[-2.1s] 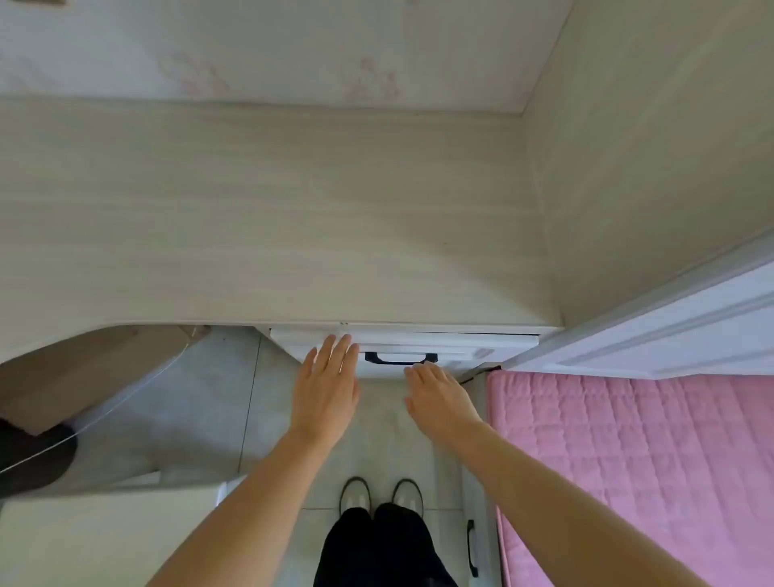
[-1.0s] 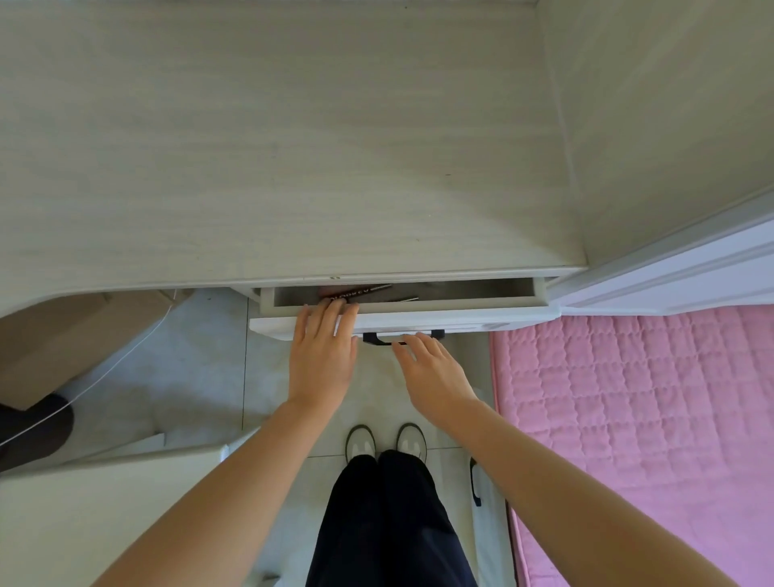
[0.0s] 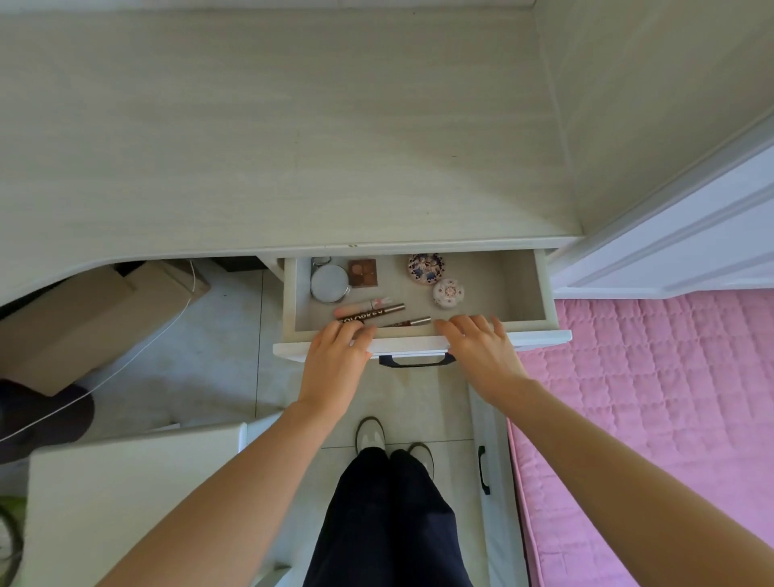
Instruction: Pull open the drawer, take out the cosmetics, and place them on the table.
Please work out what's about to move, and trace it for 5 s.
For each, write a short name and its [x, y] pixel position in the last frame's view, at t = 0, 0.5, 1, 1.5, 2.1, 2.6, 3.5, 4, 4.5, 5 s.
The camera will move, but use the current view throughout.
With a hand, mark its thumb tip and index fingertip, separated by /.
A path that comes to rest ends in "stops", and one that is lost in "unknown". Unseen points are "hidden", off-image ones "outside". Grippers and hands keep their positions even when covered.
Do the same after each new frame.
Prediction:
white drawer with black handle: [417, 344] [424, 418] [429, 455] [422, 459] stops
round silver compact with ring: [329, 283] [329, 283] [329, 283] [329, 283] [329, 283] [325, 350] [347, 355] [355, 315] [306, 220] [275, 122]
square brown eyeshadow palette: [362, 272] [362, 272] [362, 272] [362, 272] [362, 272] [361, 346] [380, 337] [402, 303] [383, 218] [361, 150]
left hand: [362, 363]/[366, 331] [363, 451]/[370, 413] [369, 487]/[374, 448] [377, 442]/[372, 436] [336, 367]/[342, 356] [344, 366]/[341, 334] [353, 370]/[348, 347] [362, 312]/[353, 308] [304, 216]/[300, 210] [285, 117]/[285, 120]
right hand: [466, 354]/[441, 317] [472, 428]/[447, 399] [474, 458]/[450, 431] [458, 441]/[450, 419] [406, 371]/[403, 356] [372, 377]/[371, 333] [397, 358]/[388, 341] [417, 314]/[406, 294] [399, 232]/[383, 206] [374, 154]/[371, 126]

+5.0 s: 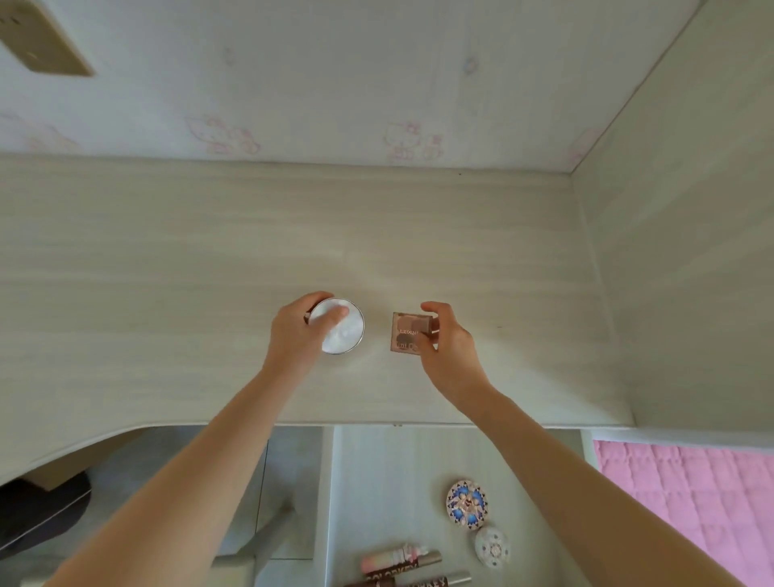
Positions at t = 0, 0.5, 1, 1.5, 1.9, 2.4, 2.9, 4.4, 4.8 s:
round silver compact with ring: [336, 326] [344, 310] [348, 310] [348, 298] [341, 270] stops
square brown eyeshadow palette: [412, 333] [402, 313] [400, 312] [398, 305] [383, 272] stops
ornate blue and gold compact: [466, 503] [466, 503] [466, 503] [466, 503] [466, 503] [466, 503] [466, 503] [469, 523] [451, 526]
round white patterned jar: [491, 546] [491, 546] [491, 546] [491, 546] [491, 546] [491, 546] [491, 546] [491, 561] [511, 555]
left hand: [343, 307]/[341, 304] [356, 299]/[353, 286] [352, 303]/[343, 271] [339, 329]/[358, 295] [325, 297]/[349, 268] [336, 306]/[350, 280] [402, 426]/[413, 405] [474, 531]/[457, 506] [456, 529]/[437, 505]
right hand: [424, 334]/[422, 305] [410, 310]/[413, 290] [408, 311]/[418, 294] [409, 341]/[391, 298] [391, 305]/[378, 269] [400, 307]/[398, 268] [464, 416]/[461, 382] [480, 568]/[498, 536] [499, 552]/[512, 531]

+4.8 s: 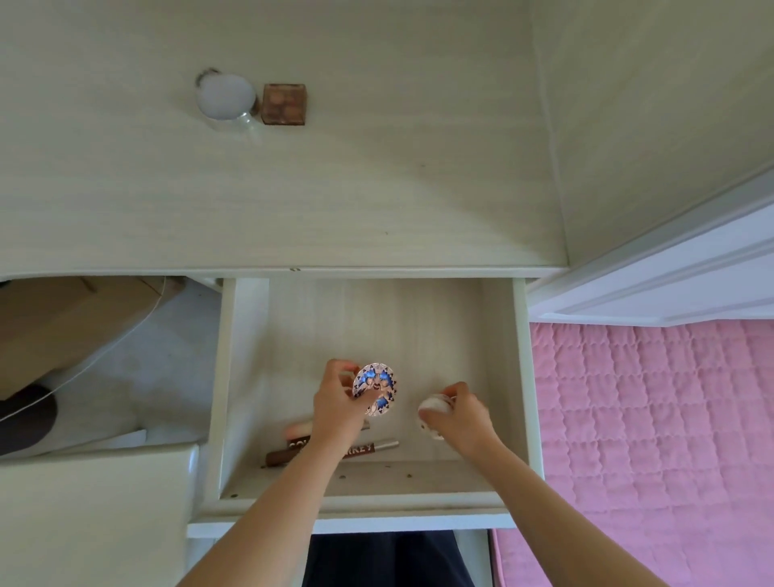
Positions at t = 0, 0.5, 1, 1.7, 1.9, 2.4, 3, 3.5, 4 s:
ornate blue and gold compact: [374, 389] [301, 318] [216, 204] [222, 191] [228, 198] [231, 193] [240, 158] [229, 151] [226, 151]
round white patterned jar: [435, 414] [385, 336] [300, 196] [279, 183] [281, 192] [278, 187] [287, 148] [282, 143] [281, 140]
left hand: [379, 391]/[359, 369] [304, 322]/[273, 300] [216, 202]/[185, 180] [208, 184]/[196, 161] [213, 191]/[195, 174] [235, 210]/[219, 169] [241, 173]/[228, 139] [231, 183]/[216, 135] [264, 321]/[265, 294]
right hand: [423, 412]/[441, 395] [380, 314]/[390, 315] [292, 166]/[312, 174] [272, 157]/[293, 168] [279, 164]/[298, 174] [266, 210]/[274, 159] [274, 166]/[277, 114] [287, 181]/[293, 123] [347, 319]/[342, 272]

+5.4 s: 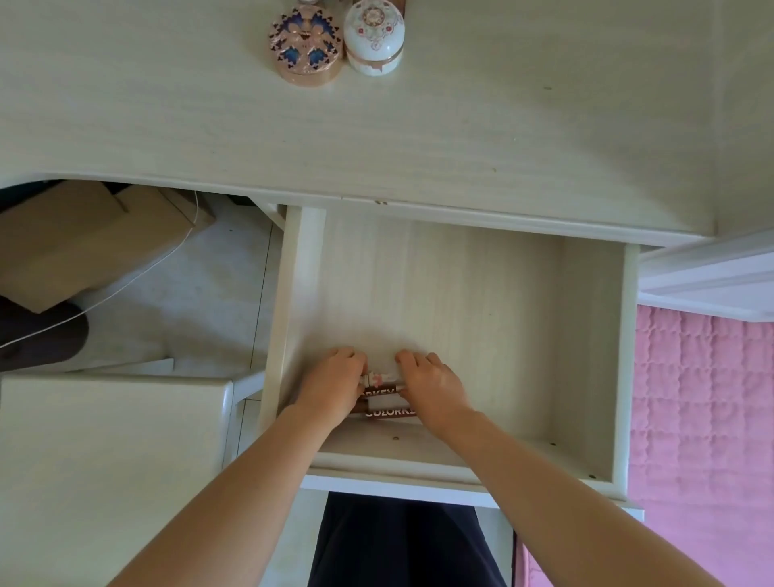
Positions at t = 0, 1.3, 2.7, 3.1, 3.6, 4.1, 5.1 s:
pink tube and brown lipstick pair: [365, 390] [356, 394] [372, 371] [409, 349] [432, 182] [466, 46] [459, 40]
pair of slim Colorkey lip glosses: [388, 403] [398, 407] [456, 363] [511, 335] [543, 212] [527, 59] [500, 37]
left hand: [362, 375]/[365, 367] [340, 401]/[354, 392] [388, 360]/[390, 368] [418, 336]/[424, 325] [447, 166]/[449, 173] [483, 33]/[478, 36] [467, 28]/[447, 17]
right hand: [412, 390]/[402, 359] [410, 413]/[414, 397] [446, 368]/[458, 367] [498, 338]/[501, 351] [526, 181]/[513, 194] [514, 30]/[503, 39] [510, 21]/[505, 32]

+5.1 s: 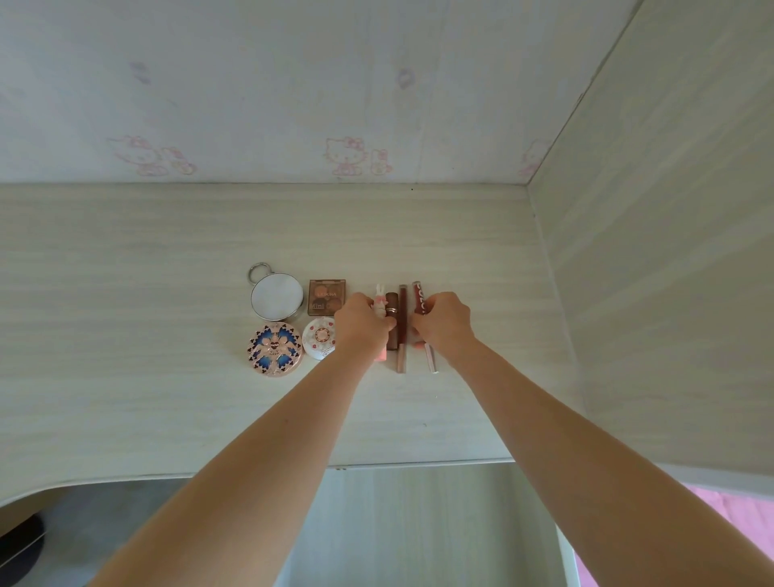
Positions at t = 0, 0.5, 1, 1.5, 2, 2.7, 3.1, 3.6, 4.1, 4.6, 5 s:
white drawer with black handle: [417, 569] [417, 569] [417, 569] [417, 569] [417, 569] [399, 569] [406, 586] [412, 557] [406, 531] [406, 509] [407, 490]
left hand: [390, 319]/[375, 308] [376, 308]/[366, 305] [382, 322]/[371, 311] [375, 386]/[383, 353] outside/[398, 561] outside outside outside outside outside/[376, 549] [381, 541]/[384, 499]
right hand: [417, 315]/[416, 321] [423, 310]/[424, 312] [426, 327]/[421, 319] [452, 381]/[447, 353] [486, 579]/[472, 532] outside outside outside outside/[456, 565] [487, 559]/[449, 511] [478, 529]/[445, 484]

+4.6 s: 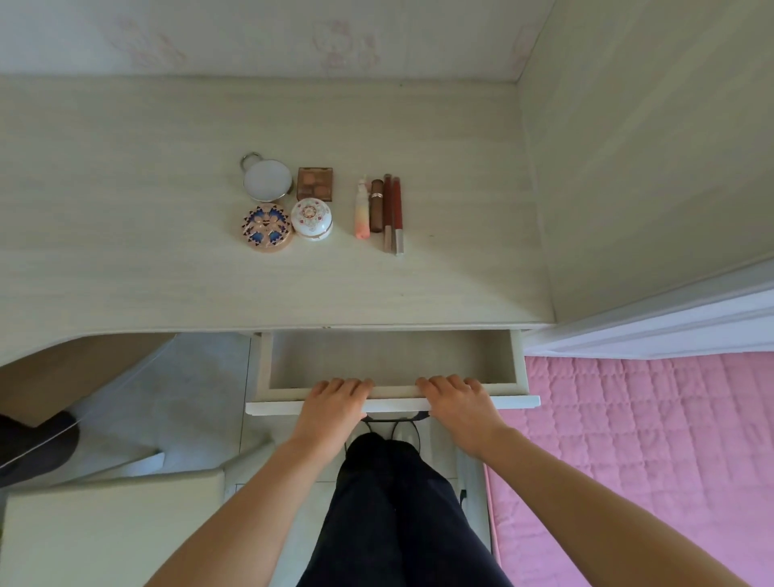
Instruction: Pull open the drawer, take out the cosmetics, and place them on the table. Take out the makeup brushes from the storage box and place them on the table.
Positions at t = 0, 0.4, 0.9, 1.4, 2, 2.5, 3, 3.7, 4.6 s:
white drawer with black handle: [394, 404] [395, 387] [394, 381] [392, 380] [390, 350] [390, 345] [389, 341] stops
left hand: [352, 440]/[358, 400] [363, 395]/[366, 364] [335, 379]/[342, 382] [322, 367]/[327, 373] [312, 342]/[327, 347] [307, 336]/[326, 339] [312, 331]/[327, 332] [405, 363]/[416, 359] outside
right hand: [454, 411]/[423, 375] [447, 388]/[420, 354] [449, 388]/[444, 380] [463, 371]/[465, 373] [463, 346]/[465, 340] [465, 343]/[467, 340] [478, 346]/[465, 335] [464, 391]/[474, 378] outside

